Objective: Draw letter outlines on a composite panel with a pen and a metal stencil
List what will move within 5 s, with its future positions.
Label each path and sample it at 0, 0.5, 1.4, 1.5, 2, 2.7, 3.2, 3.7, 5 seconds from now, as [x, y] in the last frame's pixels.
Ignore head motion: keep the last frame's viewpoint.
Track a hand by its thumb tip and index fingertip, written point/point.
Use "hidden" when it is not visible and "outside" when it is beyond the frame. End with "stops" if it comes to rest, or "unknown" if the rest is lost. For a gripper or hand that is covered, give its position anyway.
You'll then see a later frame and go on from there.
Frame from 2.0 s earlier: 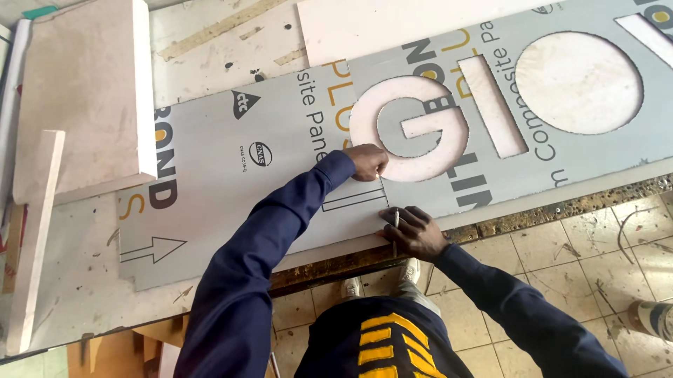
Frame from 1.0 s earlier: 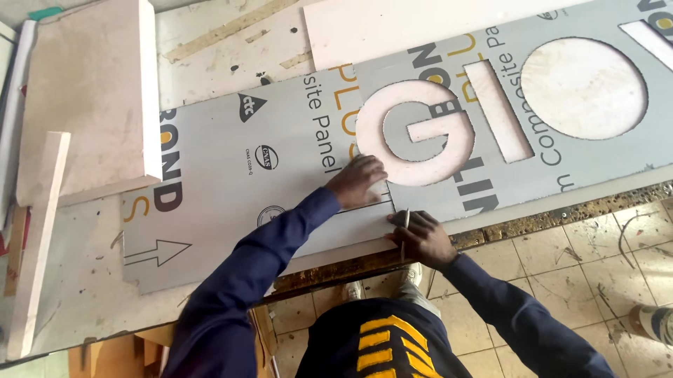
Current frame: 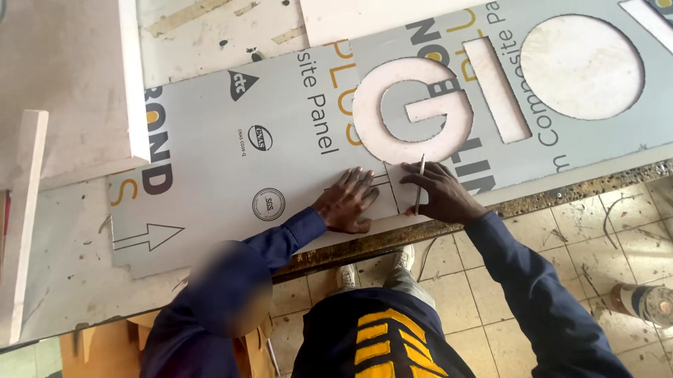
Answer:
white pen: [420, 181] [383, 162] [358, 85] [361, 90] [365, 87] [372, 87] [367, 90] [367, 89] [290, 182]
left hand: [368, 223]/[377, 190] [342, 214]/[335, 164] [337, 199]/[326, 163] [335, 173]/[324, 151] [351, 76]/[349, 60] [350, 76]/[349, 60] [349, 74]/[347, 58] [357, 137]/[356, 119] [164, 218]/[123, 218]
right hand: [406, 214]/[400, 182] [368, 186]/[364, 155] [352, 97]/[345, 82] [359, 101]/[348, 85] [349, 97]/[350, 79] [365, 88]/[363, 79] [363, 94]/[356, 83] [363, 100]/[357, 88] [281, 203]/[274, 181]

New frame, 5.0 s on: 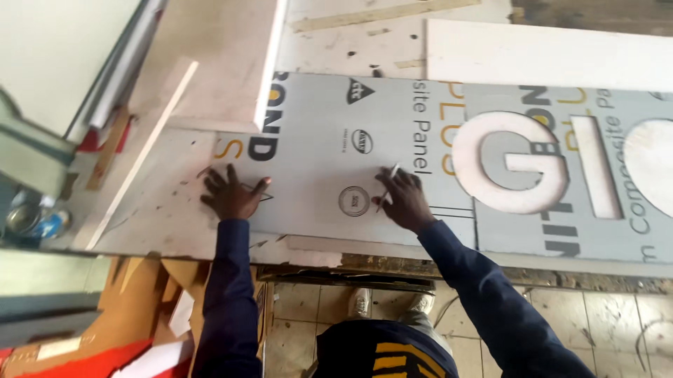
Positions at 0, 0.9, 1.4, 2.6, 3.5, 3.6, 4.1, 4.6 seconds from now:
white pen: [389, 183] [367, 193] [474, 179] [475, 181] [496, 210] [496, 211] [493, 205] [492, 201]
left hand: [266, 178]/[228, 167] [257, 182]/[227, 167] [256, 179]/[230, 165] [235, 173]/[217, 162] [237, 175]/[221, 166] [237, 177]/[221, 166] [346, 194]/[334, 169] [445, 170]/[455, 132]
right hand: [373, 199]/[375, 177] [353, 218]/[356, 187] [469, 185]/[462, 175] [465, 186]/[461, 180] [476, 231]/[480, 201] [476, 235]/[479, 201] [477, 229]/[478, 198] [485, 223]/[485, 195]

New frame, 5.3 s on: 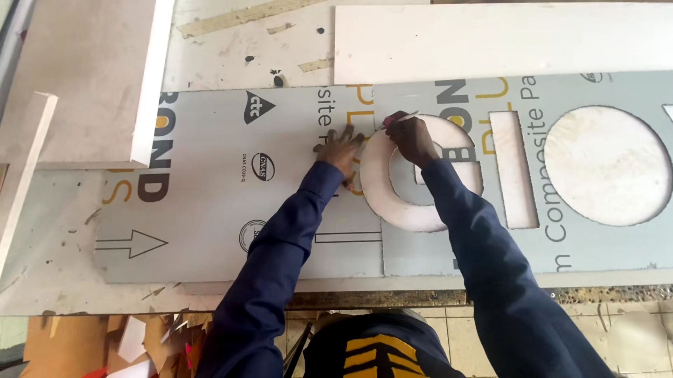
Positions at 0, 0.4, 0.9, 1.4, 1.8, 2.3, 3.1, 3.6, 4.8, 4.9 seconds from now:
white pen: [402, 119] [416, 112] [477, 116] [483, 119] [424, 101] [388, 130] [377, 166] [395, 202] [405, 212] [405, 213]
left hand: [346, 179]/[363, 137] [347, 186]/[364, 136] [347, 188]/[362, 138] [348, 189]/[362, 137] [345, 184]/[362, 138] [346, 179]/[362, 137] [344, 172]/[361, 139] [348, 177]/[362, 140] [374, 219]/[369, 173] [376, 218]/[371, 173]
right hand: [386, 121]/[385, 129] [402, 114]/[398, 115] [461, 114]/[461, 120] [468, 118]/[469, 128] [420, 99]/[418, 110] [375, 122]/[376, 128] [361, 163]/[362, 171] [377, 203]/[379, 211] [391, 209]/[391, 218] [390, 211]/[391, 221]

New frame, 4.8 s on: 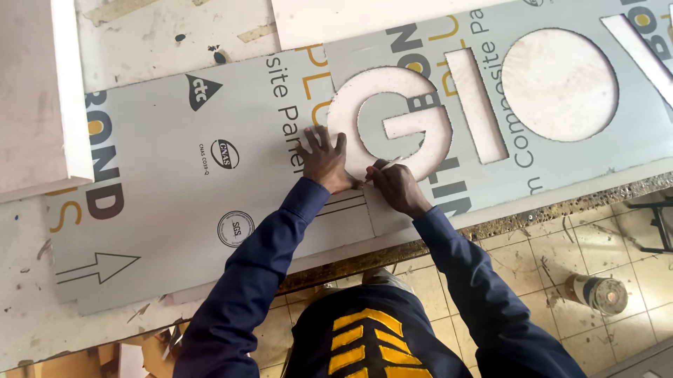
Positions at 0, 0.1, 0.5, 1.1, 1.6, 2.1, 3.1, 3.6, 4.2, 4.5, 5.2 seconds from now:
white pen: [384, 168] [384, 169] [379, 169] [390, 168] [383, 164] [409, 164] [395, 166] [451, 150] [469, 102] stops
left hand: [354, 183]/[339, 138] [355, 182]/[342, 137] [361, 185]/[340, 134] [368, 189]/[339, 139] [369, 192]/[344, 140] [370, 194]/[344, 141] [368, 192]/[345, 140] [369, 190]/[378, 148] [369, 189]/[380, 151] [369, 189]/[380, 152] [368, 188]/[374, 142]
right hand: [369, 168]/[371, 178] [369, 170]/[371, 181] [363, 175]/[365, 176] [380, 181]/[379, 179] [373, 177]/[370, 174] [396, 179]/[394, 180] [387, 175]/[385, 178] [444, 158]/[443, 163] [455, 109]/[452, 110] [452, 101]/[449, 102] [452, 102]/[448, 106]

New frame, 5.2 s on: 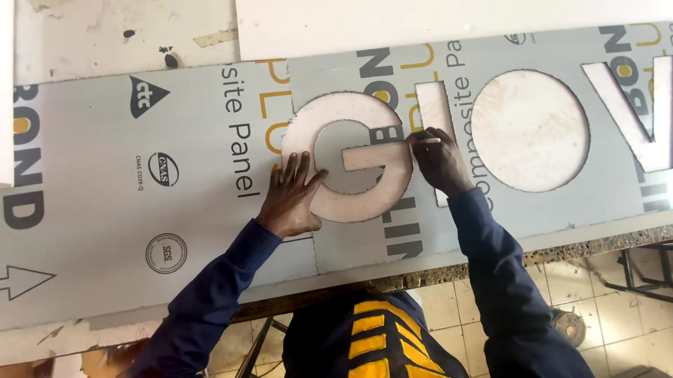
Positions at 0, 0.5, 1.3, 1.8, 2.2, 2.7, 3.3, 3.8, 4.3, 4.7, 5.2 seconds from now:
white pen: [425, 141] [388, 139] [360, 160] [355, 161] [402, 161] [408, 160] [405, 172] [363, 197] [319, 159] [315, 152] [322, 113]
left hand: [312, 223]/[325, 173] [313, 224]/[326, 172] [312, 222]/[325, 173] [312, 221]/[325, 173] [314, 224]/[326, 174] [313, 223]/[326, 174] [314, 223]/[326, 174] [312, 222]/[324, 173] [314, 226]/[306, 159] [311, 221]/[321, 181] [311, 219]/[323, 184]
right hand: [411, 140]/[407, 143] [377, 141]/[372, 144] [345, 163]/[346, 167] [347, 168]/[346, 173] [388, 161]/[383, 167] [394, 158]/[390, 168] [390, 168]/[385, 172] [350, 193]/[351, 199] [311, 168]/[315, 170] [310, 163]/[312, 165] [316, 122]/[316, 126]

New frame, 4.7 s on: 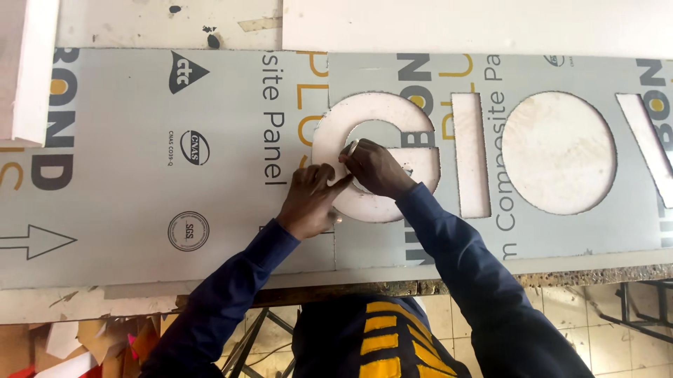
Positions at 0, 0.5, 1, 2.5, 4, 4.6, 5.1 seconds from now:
white pen: [350, 149] [361, 111] [394, 104] [442, 118] [462, 160] [508, 94] [484, 91]
left hand: [335, 217]/[350, 178] [335, 215]/[351, 181] [336, 217]/[351, 180] [336, 217]/[352, 181] [400, 171]/[405, 135] [441, 129]/[447, 91] [441, 131]/[448, 91]
right hand: [344, 159]/[345, 161] [354, 119]/[353, 124] [382, 111]/[381, 116] [435, 122]/[439, 129] [457, 161]/[451, 144] [499, 96]/[499, 95] [475, 89]/[472, 89]

